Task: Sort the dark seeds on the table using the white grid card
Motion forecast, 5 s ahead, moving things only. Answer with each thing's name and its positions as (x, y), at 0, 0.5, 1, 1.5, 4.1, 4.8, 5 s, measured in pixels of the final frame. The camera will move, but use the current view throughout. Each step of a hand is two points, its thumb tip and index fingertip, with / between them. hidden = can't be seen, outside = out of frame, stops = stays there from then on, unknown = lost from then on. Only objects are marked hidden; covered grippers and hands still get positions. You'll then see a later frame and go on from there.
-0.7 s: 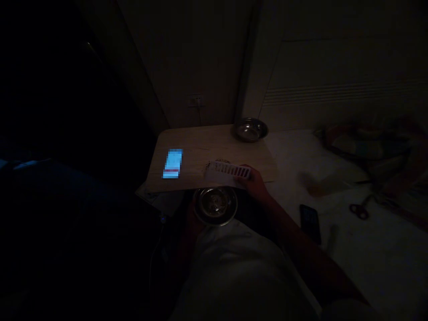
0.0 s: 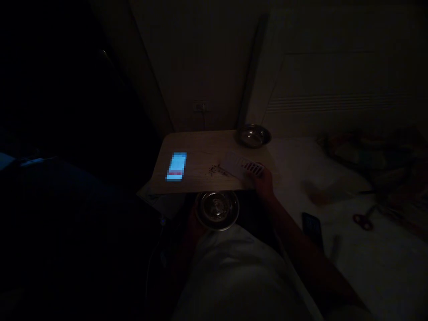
white grid card: (241, 169) (249, 163) (253, 161) (244, 164) (234, 169) (224, 166) (221, 166)
left hand: (198, 202)/(202, 197) (199, 205)/(200, 199) (207, 213)/(200, 200) (199, 205)/(200, 198) unknown
right hand: (247, 172)/(249, 166) (254, 167)/(258, 162) (257, 166)/(260, 161) (248, 170)/(249, 163) (239, 174)/(241, 167) (230, 171)/(228, 162) (228, 171)/(226, 163)

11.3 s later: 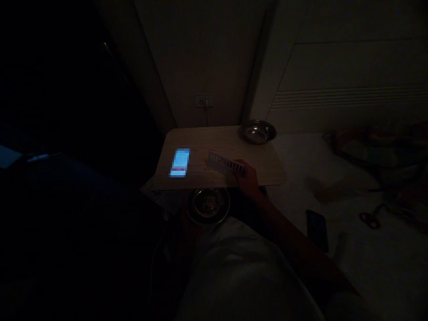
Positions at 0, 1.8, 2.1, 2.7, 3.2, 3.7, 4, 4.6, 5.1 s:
white grid card: (225, 165) (219, 180) (245, 170) (250, 173) (242, 166) (250, 164) (252, 166) (246, 169) (248, 170)
round steel bowl: hidden hidden (211, 206) (223, 205) (229, 205) stops
right hand: (234, 171)/(230, 163) (233, 184)/(230, 180) (254, 176)/(254, 170) (258, 174)/(257, 172) (250, 166)/(249, 163) (257, 168)/(257, 164) (258, 169)/(258, 166) (255, 173)/(253, 169) (256, 174)/(254, 171)

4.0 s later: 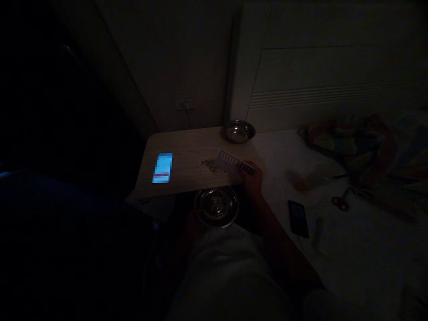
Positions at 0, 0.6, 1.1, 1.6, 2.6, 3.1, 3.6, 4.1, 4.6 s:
white grid card: (234, 165) (229, 169) (230, 170) (230, 171) (230, 172) (231, 175) (230, 181) (231, 176) (228, 176)
left hand: (197, 204)/(202, 201) (202, 211)/(202, 206) (202, 218)/(198, 210) (204, 213)/(201, 207) (202, 208)/(203, 202) (202, 208)/(203, 203) (201, 207)/(204, 202) (200, 210)/(198, 204) (201, 208)/(203, 203)
right hand: (240, 168)/(240, 165) (237, 172)/(235, 168) (237, 173)/(236, 170) (237, 174)/(237, 172) (238, 175)/(237, 172) (240, 177)/(238, 175) (239, 183)/(237, 180) (239, 179)/(238, 175) (236, 179)/(234, 176)

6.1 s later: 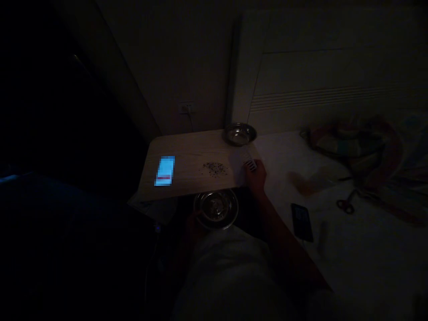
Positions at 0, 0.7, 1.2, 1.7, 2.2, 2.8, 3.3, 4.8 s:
white grid card: (242, 164) (236, 165) (231, 164) (227, 164) (222, 164) (219, 167) (227, 166) (232, 170)
pile of dark seeds: (215, 168) (215, 168) (213, 168) (211, 169) (208, 168) stops
right hand: (246, 166)/(249, 163) (240, 165)/(243, 161) (235, 165)/(238, 160) (231, 165)/(233, 160) (227, 166)/(229, 161) (226, 166)/(227, 162) (233, 166)/(234, 162) (238, 169)/(239, 165)

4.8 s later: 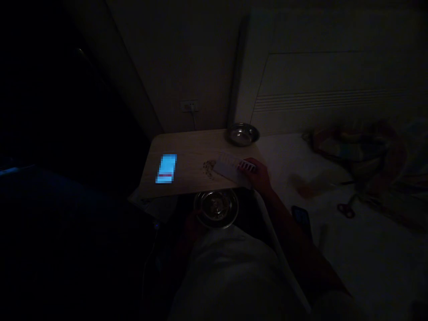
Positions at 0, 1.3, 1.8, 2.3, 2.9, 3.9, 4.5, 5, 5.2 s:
white grid card: (234, 170) (231, 172) (233, 174) (233, 175) (235, 174) (235, 176) (232, 176) (232, 180) (230, 180)
right hand: (240, 169)/(241, 165) (236, 172)/(236, 168) (237, 174)/(237, 170) (237, 174)/(238, 171) (239, 174)/(240, 171) (239, 176)/(239, 172) (238, 177)/(239, 173) stops

